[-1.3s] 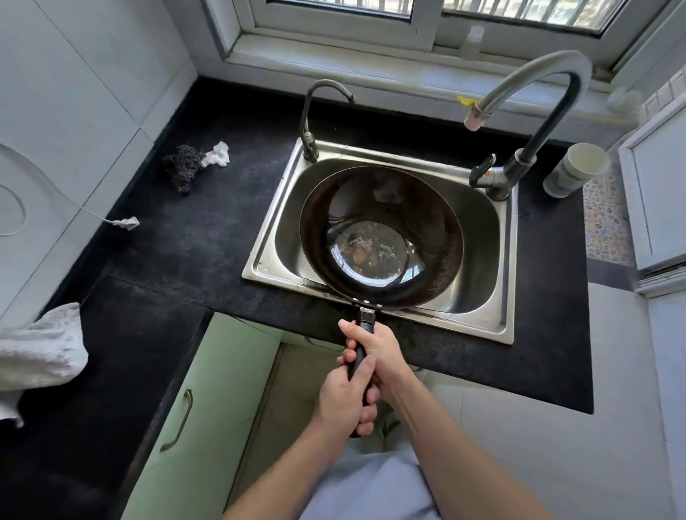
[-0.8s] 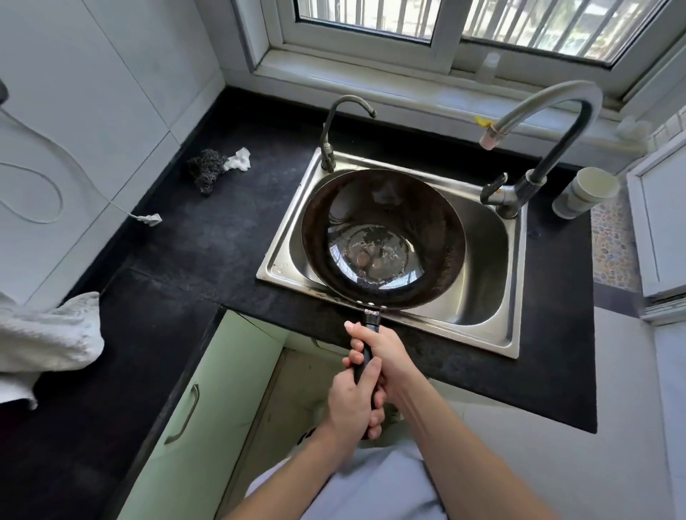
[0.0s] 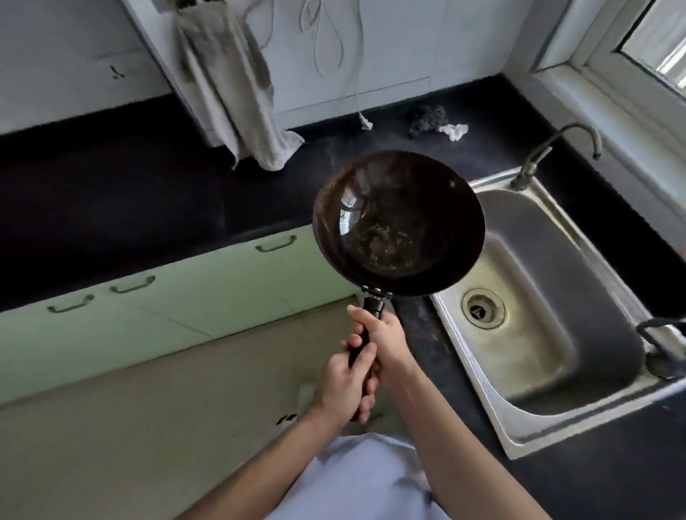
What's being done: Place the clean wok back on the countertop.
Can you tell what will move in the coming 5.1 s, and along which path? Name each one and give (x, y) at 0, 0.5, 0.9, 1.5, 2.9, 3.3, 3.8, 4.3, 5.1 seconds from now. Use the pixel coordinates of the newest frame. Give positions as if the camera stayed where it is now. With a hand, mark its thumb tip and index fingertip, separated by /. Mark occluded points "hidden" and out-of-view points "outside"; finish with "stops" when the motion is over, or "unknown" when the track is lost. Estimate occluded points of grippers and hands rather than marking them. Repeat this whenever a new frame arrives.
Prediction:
dark wok with black handle: (398, 225) (210, 295) outside outside outside hidden hidden outside outside
left hand: (373, 347)/(373, 375) (253, 433)/(266, 468) outside outside outside outside outside outside outside
right hand: (347, 312)/(362, 328) (221, 409)/(237, 419) outside outside outside outside outside outside outside

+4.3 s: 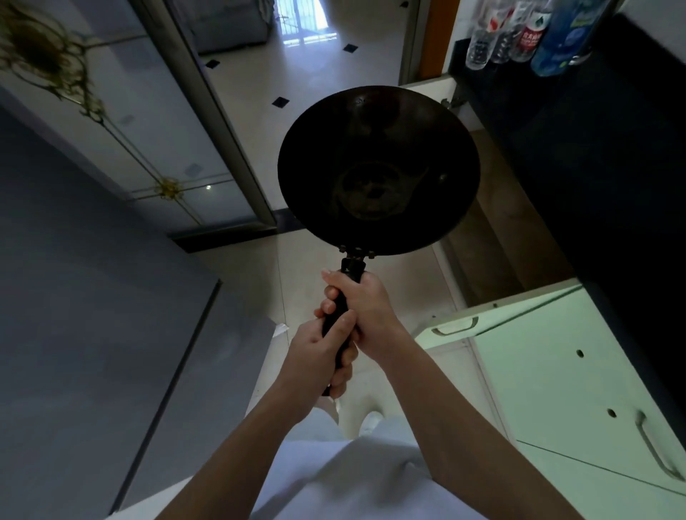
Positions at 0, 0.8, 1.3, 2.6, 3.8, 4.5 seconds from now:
dark wok with black handle: (377, 173) (457, 49) (594, 34) outside outside outside
left hand: (352, 315)/(353, 342) (382, 141)/(372, 157) (479, 110)/(467, 123) (583, 76)/(563, 83) (574, 107)/(558, 109) (579, 111)/(565, 121)
right hand: (322, 273)/(332, 286) (380, 121)/(383, 129) (484, 93)/(481, 95) (595, 73)/(592, 73) (583, 102)/(583, 105) (586, 106)/(586, 107)

